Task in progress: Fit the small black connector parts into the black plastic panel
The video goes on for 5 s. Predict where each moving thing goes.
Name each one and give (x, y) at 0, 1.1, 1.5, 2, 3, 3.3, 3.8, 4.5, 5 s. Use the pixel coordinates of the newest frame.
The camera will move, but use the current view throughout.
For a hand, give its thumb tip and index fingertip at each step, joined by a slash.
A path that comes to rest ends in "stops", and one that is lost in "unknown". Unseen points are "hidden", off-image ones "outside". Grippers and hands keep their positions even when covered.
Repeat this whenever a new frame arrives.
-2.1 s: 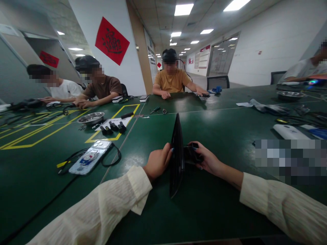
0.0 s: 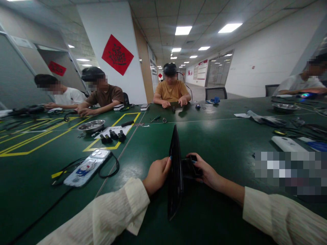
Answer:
black plastic panel: (175, 171) (175, 172) (174, 173) (177, 172) (179, 172) (179, 172) (182, 169) (180, 166) (176, 166)
small black connector part: (191, 168) (191, 169) (190, 169) (192, 168) (193, 168) (194, 168) (197, 166) (195, 165) (191, 165)
left hand: (172, 160)/(172, 170) (171, 163)/(172, 164) (171, 161)/(171, 167) (170, 160)/(170, 167) (171, 159)/(170, 162) stops

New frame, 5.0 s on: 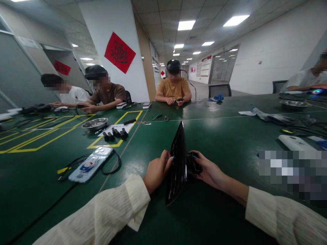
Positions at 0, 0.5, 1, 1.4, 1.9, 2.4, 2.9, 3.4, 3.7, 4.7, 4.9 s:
left hand: (172, 159)/(171, 161) (172, 159)/(172, 166) (171, 160)/(171, 169) (172, 160)/(173, 167) stops

